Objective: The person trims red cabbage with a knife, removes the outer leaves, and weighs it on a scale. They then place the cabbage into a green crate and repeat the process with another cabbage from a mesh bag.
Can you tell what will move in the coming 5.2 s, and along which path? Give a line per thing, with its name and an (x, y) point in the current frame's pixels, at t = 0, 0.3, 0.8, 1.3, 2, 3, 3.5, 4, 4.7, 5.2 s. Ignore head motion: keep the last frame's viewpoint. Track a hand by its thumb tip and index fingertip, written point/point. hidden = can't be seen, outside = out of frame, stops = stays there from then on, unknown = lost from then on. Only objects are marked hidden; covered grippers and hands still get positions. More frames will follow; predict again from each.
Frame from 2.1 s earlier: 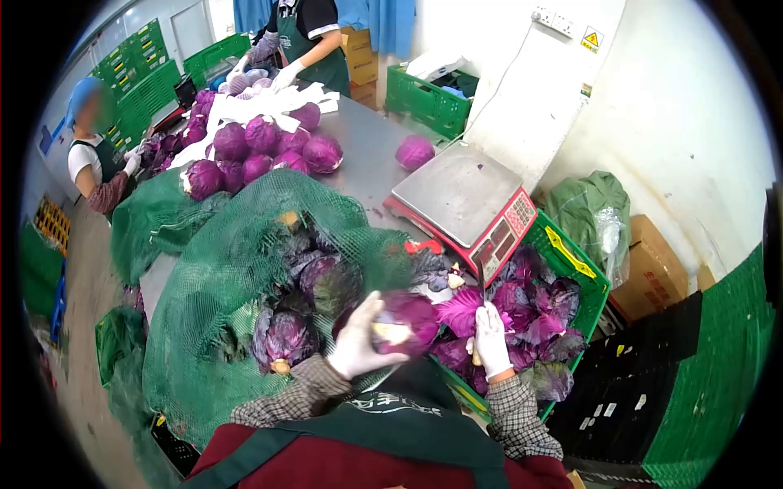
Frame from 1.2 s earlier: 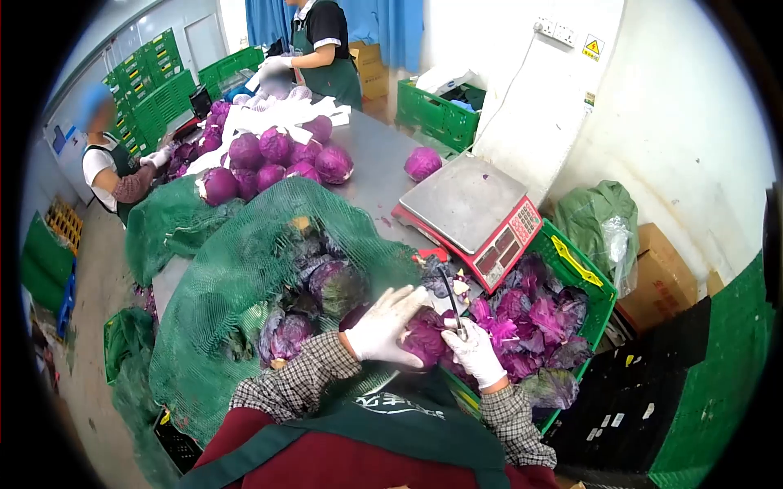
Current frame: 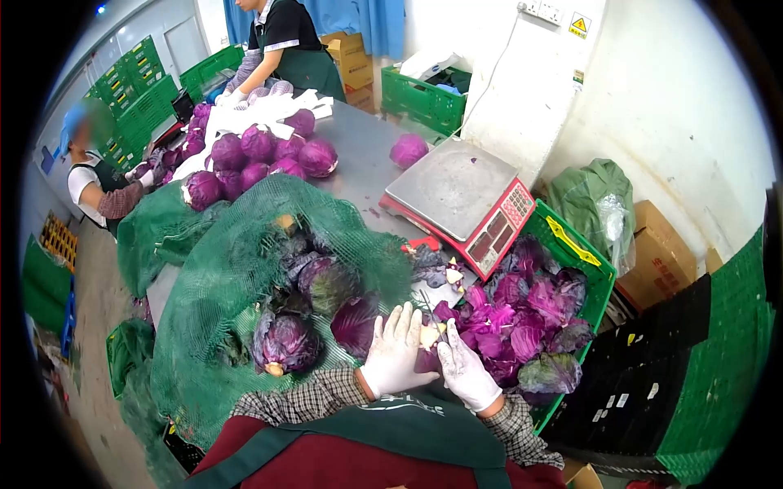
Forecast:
large red cabbage: (418, 345) (432, 344) (382, 332) (365, 336) (378, 337) (407, 320) (385, 337) (389, 316) (398, 310) (379, 318)
curved knife with wooden handle: (433, 318) (464, 312) (557, 304) (408, 312) (489, 317) (437, 310) (491, 306) (563, 306) (428, 309) (549, 312)
left hand: (432, 374)/(416, 310) (429, 378)/(422, 321) (381, 356)/(347, 303) (356, 354)/(350, 323) (333, 331)/(365, 314) (436, 348)/(422, 292) (383, 377)/(366, 314) (389, 346)/(362, 289) (404, 339)/(375, 285) (335, 309)/(378, 302)
right hand: (439, 351)/(453, 321) (461, 340)/(463, 319) (537, 321)/(559, 301) (402, 346)/(403, 340) (471, 347)/(478, 324) (445, 332)/(446, 318) (483, 338)/(488, 324) (558, 326)/(569, 313) (422, 321)/(431, 315) (524, 326)/(534, 319)

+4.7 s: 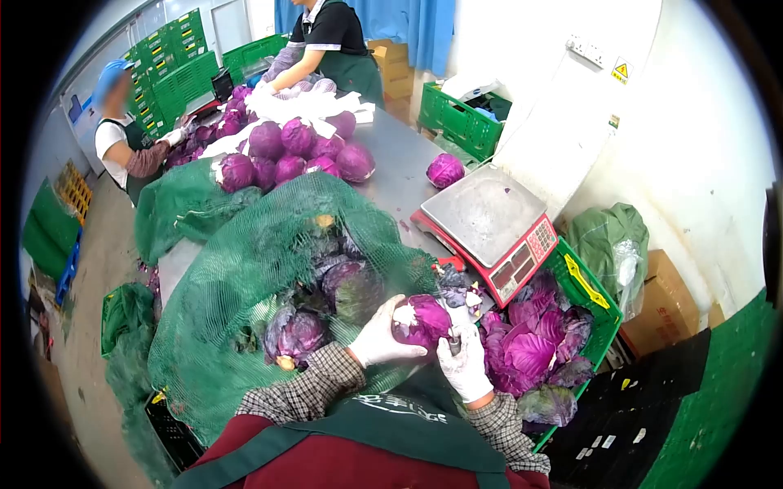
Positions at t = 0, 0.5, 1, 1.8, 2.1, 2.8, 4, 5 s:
large red cabbage: (421, 324) (402, 329) (396, 329) (368, 337) (364, 358) (364, 298) (329, 131) (319, 136)
curved knife with wooden handle: (450, 328) (557, 346) (451, 343) (487, 319) (486, 313) (438, 295) hidden (535, 301)
left hand: (422, 352)/(400, 297) (362, 315)/(402, 314) (350, 327)/(389, 300) (396, 351)/(412, 327) (385, 337)/(413, 374) (320, 324)/(346, 276) (340, 151)/(345, 112) (232, 348)/(228, 345)
right hand: (443, 338)/(452, 334) (532, 355)/(543, 351) (420, 363)/(444, 318) (469, 341)/(476, 341) (486, 335)/(490, 333) (393, 330)/(415, 286) (432, 336)/(434, 325) (515, 304)/(518, 306)

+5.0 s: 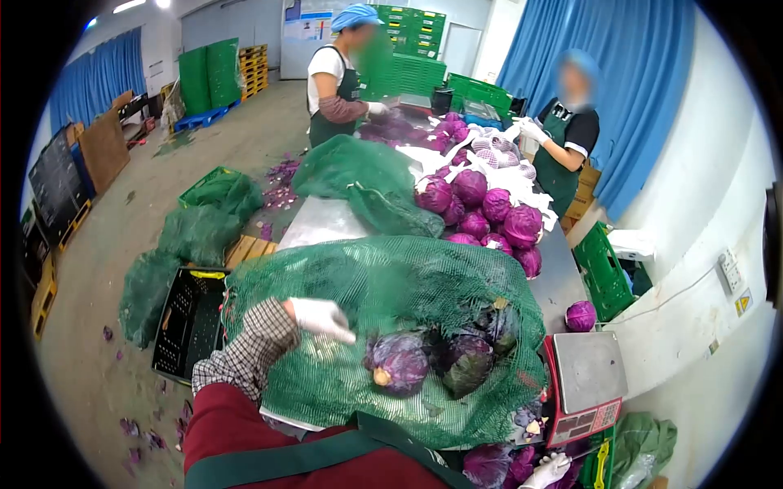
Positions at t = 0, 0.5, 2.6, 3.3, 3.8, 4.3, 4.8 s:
small red cabbage: hidden (330, 281) hidden hidden hidden (503, 426) (506, 426)
curved knife with wooden handle: (573, 457) (558, 453) hidden hidden hidden (505, 456) (495, 449)
left hand: (355, 334)/(342, 324) (406, 334)/(407, 308) unknown
right hand: (559, 451)/(558, 453) (547, 450)/(539, 453) unknown

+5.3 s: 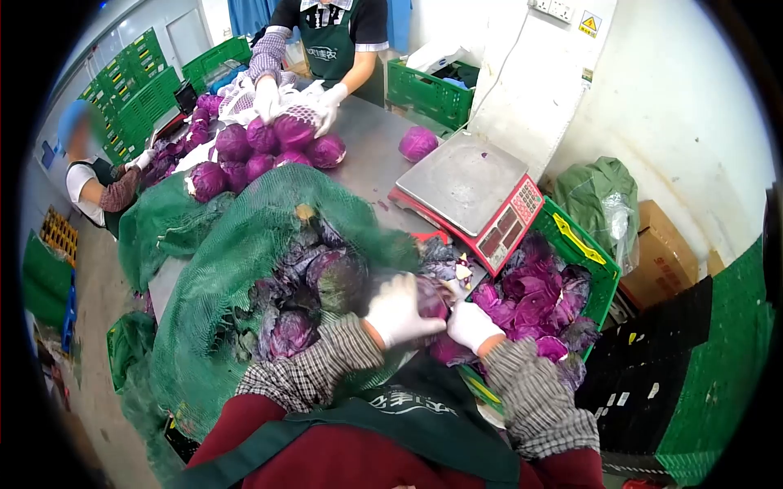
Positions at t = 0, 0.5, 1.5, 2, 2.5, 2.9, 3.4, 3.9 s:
small red cabbage: (422, 303) (408, 324) (422, 326) (383, 333) (396, 318) (391, 325) (401, 314) (414, 322)
curved knife with wooden handle: (450, 298) (430, 293) (437, 289) (491, 295) (549, 294) (460, 314) (555, 316) (431, 301)
left hand: (438, 324)/(404, 275) (411, 360)/(388, 295) (439, 346)/(418, 294) (387, 370)/(358, 316) (407, 344)/(383, 287) (387, 363)/(369, 289) (411, 347)/(377, 275) (421, 355)/(399, 289)
right hand: (450, 321)/(453, 315) (431, 327)/(427, 309) (439, 321)/(444, 300) (475, 313)/(473, 314) (519, 305)/(540, 279) (445, 348)/(446, 334) (523, 328)/(526, 325) (436, 326)/(443, 298)

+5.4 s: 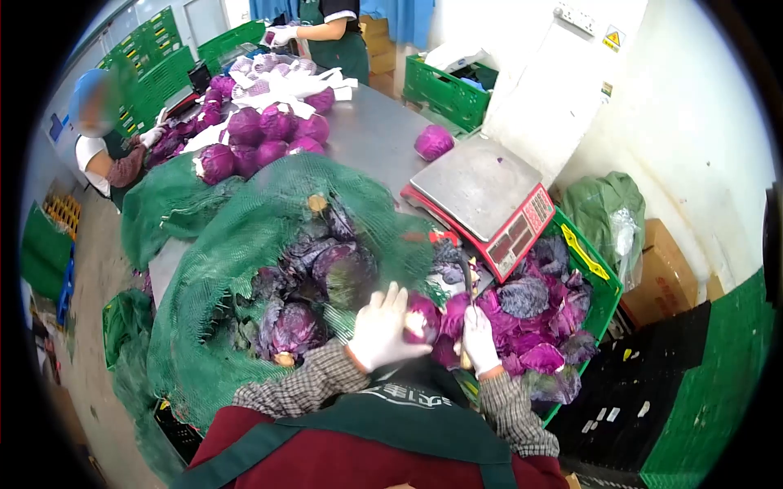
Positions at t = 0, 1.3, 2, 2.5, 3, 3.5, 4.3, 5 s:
small red cabbage: (414, 322) (387, 336) (401, 317) (403, 320) (411, 331) (435, 337) (416, 334) (415, 333)
curved knife with wooden handle: (469, 293) (462, 303) (434, 308) (559, 317) (440, 311) (460, 314) (493, 307) (449, 303)
left hand: (422, 348)/(399, 289) (388, 361)/(368, 308) (405, 316)/(383, 285) (411, 323)/(393, 285) (409, 359)/(386, 297) (442, 357)/(419, 298) (418, 364)/(399, 307) (402, 360)/(411, 295)
right hand: (461, 325)/(466, 306) (456, 327)/(456, 327) (432, 333)/(432, 319) (530, 344)/(541, 329) (435, 345)/(437, 336) (460, 345)/(468, 322) (488, 332)/(491, 323) (441, 327)/(445, 316)

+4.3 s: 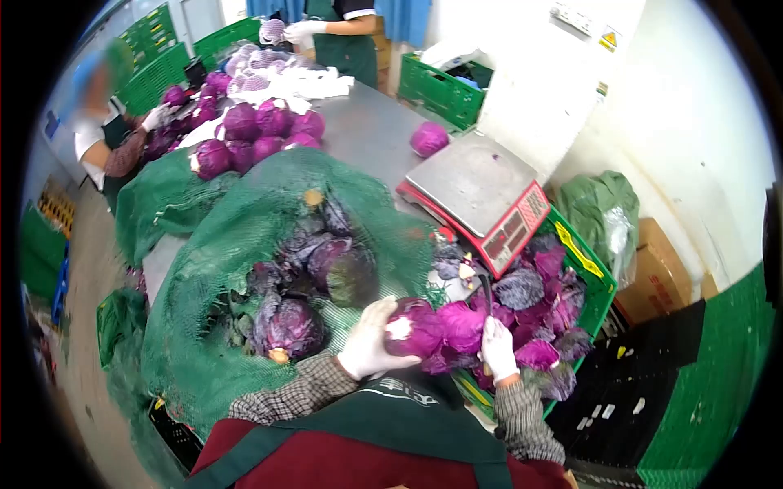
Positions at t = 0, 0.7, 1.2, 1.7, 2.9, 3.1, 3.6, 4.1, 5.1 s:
small red cabbage: (412, 329) (412, 328) (377, 339) (392, 342) (420, 322) (425, 319) (433, 315) (380, 328) (386, 313)
curved knife with wooden handle: (488, 303) (445, 298) (551, 304) (435, 323) (447, 308) (446, 306) (452, 300) (558, 303) (555, 301)
left hand: (415, 359)/(395, 302) (398, 355)/(408, 290) (376, 356)/(347, 302) (390, 368)/(368, 309) (433, 353)/(411, 290) (438, 350)/(414, 289) (450, 341)/(427, 287) (383, 361)/(359, 303) (386, 334)/(367, 291)
right hand: (484, 327)/(486, 319) (437, 322)/(442, 311) (530, 323)/(539, 317) (425, 335)/(419, 331) (445, 340)/(450, 317) (445, 340)/(452, 315) (461, 315)/(462, 308) (548, 307)/(541, 308) (523, 326)/(533, 316)

